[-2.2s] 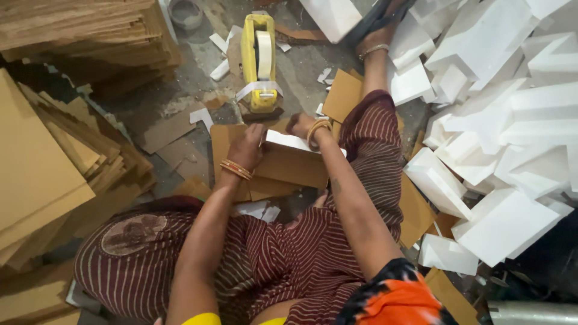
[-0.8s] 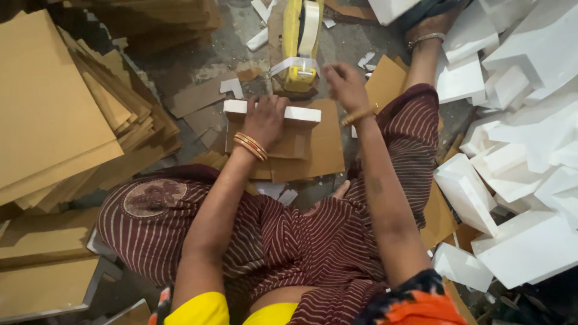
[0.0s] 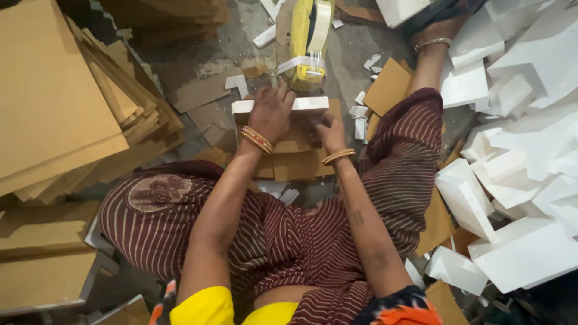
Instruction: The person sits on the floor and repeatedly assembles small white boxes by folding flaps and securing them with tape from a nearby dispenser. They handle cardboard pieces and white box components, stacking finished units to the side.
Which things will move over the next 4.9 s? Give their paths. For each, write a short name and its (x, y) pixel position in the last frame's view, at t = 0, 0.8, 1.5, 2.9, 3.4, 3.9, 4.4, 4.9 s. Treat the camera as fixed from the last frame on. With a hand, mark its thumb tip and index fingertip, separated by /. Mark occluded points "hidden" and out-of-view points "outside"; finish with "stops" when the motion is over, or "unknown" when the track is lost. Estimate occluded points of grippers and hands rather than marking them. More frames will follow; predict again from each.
white foam corner piece lined with brown cardboard: (282, 123) (282, 124) (296, 130) (332, 125) (331, 126) (327, 136) (329, 138) (422, 85)
left hand: (287, 109)/(291, 95) (291, 109)/(297, 98) (298, 116)/(306, 103) (306, 118)/(300, 101) (295, 120)/(294, 103) (292, 121)/(297, 110) (299, 122)/(301, 106) (305, 118)/(295, 109)
right hand: (315, 122)/(316, 121) (317, 96)/(311, 93) (328, 134)/(330, 114) (304, 126)/(301, 123) (313, 83)/(312, 89) (318, 111)/(321, 110) (358, 141)/(356, 119) (406, 126)/(410, 118)

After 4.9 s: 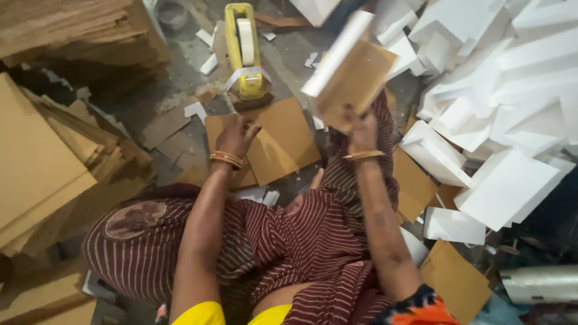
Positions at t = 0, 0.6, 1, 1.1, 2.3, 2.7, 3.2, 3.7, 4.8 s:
white L-shaped foam piece: (433, 153) (433, 153) (431, 151) (447, 137) (265, 141) (259, 139) (258, 138) (255, 135) (259, 130)
folded brown cardboard liner: (413, 185) (413, 185) (413, 185) (413, 185) (413, 185) (413, 185) (413, 185) (413, 187) (270, 153)
left hand: (259, 127)/(249, 122) (256, 145)/(248, 127) (261, 151)/(246, 120) (261, 149)/(246, 117) (244, 144)/(241, 133) (248, 138)/(240, 125) (247, 138)/(238, 123) (247, 134)/(239, 123) (253, 132)/(242, 124)
right hand: (348, 111)/(351, 104) (353, 142)/(361, 121) (440, 170)/(456, 162) (442, 160)/(461, 154) (256, 172)/(250, 151) (306, 155)/(301, 140) (399, 198)/(417, 174) (412, 194)/(438, 183) (279, 168)/(268, 150)

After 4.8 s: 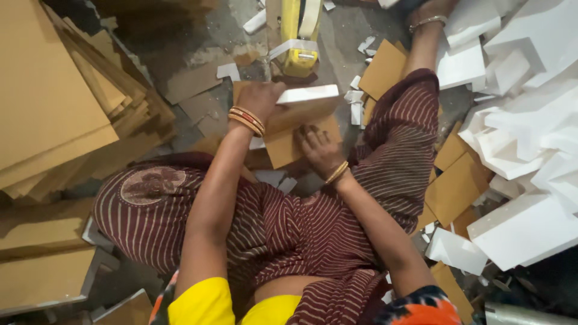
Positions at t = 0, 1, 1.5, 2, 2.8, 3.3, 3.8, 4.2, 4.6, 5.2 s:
white L-shaped foam piece: (294, 104) (291, 100) (287, 99) (271, 96) (272, 92) (273, 94) (273, 94) (283, 100) (297, 103) (326, 101)
folded brown cardboard liner: (301, 131) (293, 121) (282, 122) (276, 117) (275, 114) (277, 117) (278, 117) (282, 123) (293, 125) (317, 123)
left hand: (288, 105)/(279, 94) (274, 107)/(277, 93) (275, 111)/(277, 92) (278, 104)/(273, 87) (277, 99)/(274, 85) (275, 102)/(275, 84) (275, 99)/(279, 83) (278, 106)/(286, 91) (282, 99)/(291, 86) (291, 104)/(297, 85)
right hand: (305, 149)/(300, 128) (323, 113)/(351, 85) (299, 113)/(327, 84) (307, 110)/(307, 86) (305, 105)/(303, 104) (314, 107)/(321, 96) (306, 79)/(301, 76) (317, 96)/(313, 91) (331, 116)/(330, 95) (310, 43)/(307, 44)

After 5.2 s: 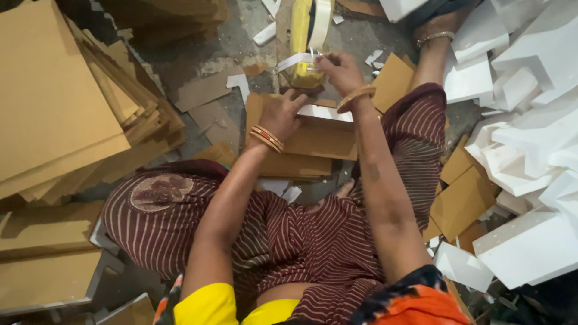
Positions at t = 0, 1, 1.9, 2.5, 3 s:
white L-shaped foam piece: (334, 117) (338, 110) (331, 126) (333, 111) (284, 106)
folded brown cardboard liner: (325, 138) (337, 134) (325, 149) (329, 145) (291, 131)
left hand: (300, 119)/(307, 101) (311, 119)/(305, 100) (297, 114)/(301, 106) (326, 130)/(313, 91) (290, 102)/(297, 91)
right hand: (321, 60)/(318, 61) (310, 129)/(309, 133) (323, 113)/(320, 110) (346, 130)/(353, 105) (331, 141)/(332, 129)

